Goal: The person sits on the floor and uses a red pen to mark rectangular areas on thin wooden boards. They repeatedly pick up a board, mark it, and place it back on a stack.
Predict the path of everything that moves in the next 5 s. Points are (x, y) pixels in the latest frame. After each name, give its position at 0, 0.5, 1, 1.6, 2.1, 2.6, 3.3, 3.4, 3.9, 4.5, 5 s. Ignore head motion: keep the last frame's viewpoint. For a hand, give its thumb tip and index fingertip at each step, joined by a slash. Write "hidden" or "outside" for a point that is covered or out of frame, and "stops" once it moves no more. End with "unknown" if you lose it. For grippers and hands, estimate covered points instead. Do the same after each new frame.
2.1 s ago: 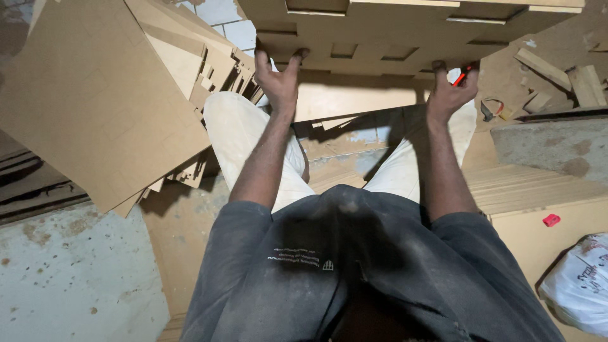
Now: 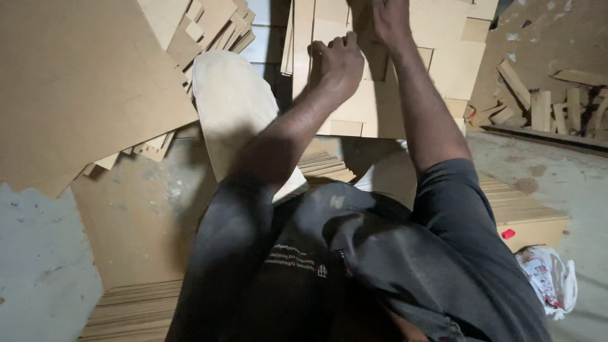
red pen: hidden hidden (340, 2) (344, 12) outside (338, 105) (345, 108) (353, 102) (357, 122) (352, 141) (388, 137)
left hand: (346, 76)/(344, 56) (345, 76)/(342, 58) (347, 78)/(346, 63) (342, 76)/(343, 61) (343, 72)/(339, 59) (339, 48)/(351, 31) (340, 51)/(345, 39) (341, 52)/(346, 40) (345, 58)/(342, 46) (346, 63)/(347, 42) (346, 65)/(359, 35)

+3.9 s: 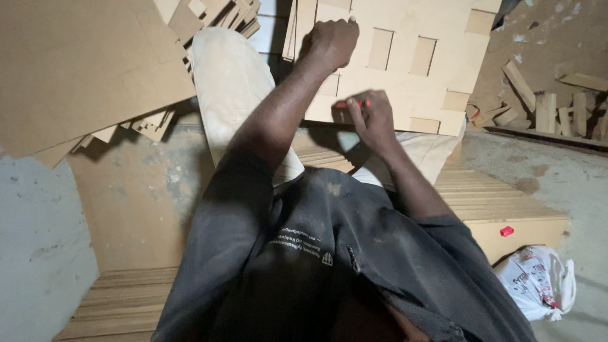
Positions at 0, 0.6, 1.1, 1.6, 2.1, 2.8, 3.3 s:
red pen: (353, 104) (348, 124) (384, 121) (408, 44) (397, 38) (443, 52) (447, 75)
left hand: (345, 41)/(343, 29) (346, 48)/(348, 27) (346, 50)/(360, 19) (348, 47)/(364, 20) (346, 49)/(363, 20) (354, 64)/(389, 59) (352, 61)/(386, 61)
right hand: (349, 99)/(349, 99) (347, 124)/(342, 121) (380, 114)/(370, 114) (401, 43)/(395, 42) (397, 37)/(388, 35) (443, 51)/(433, 49) (440, 69)/(433, 75)

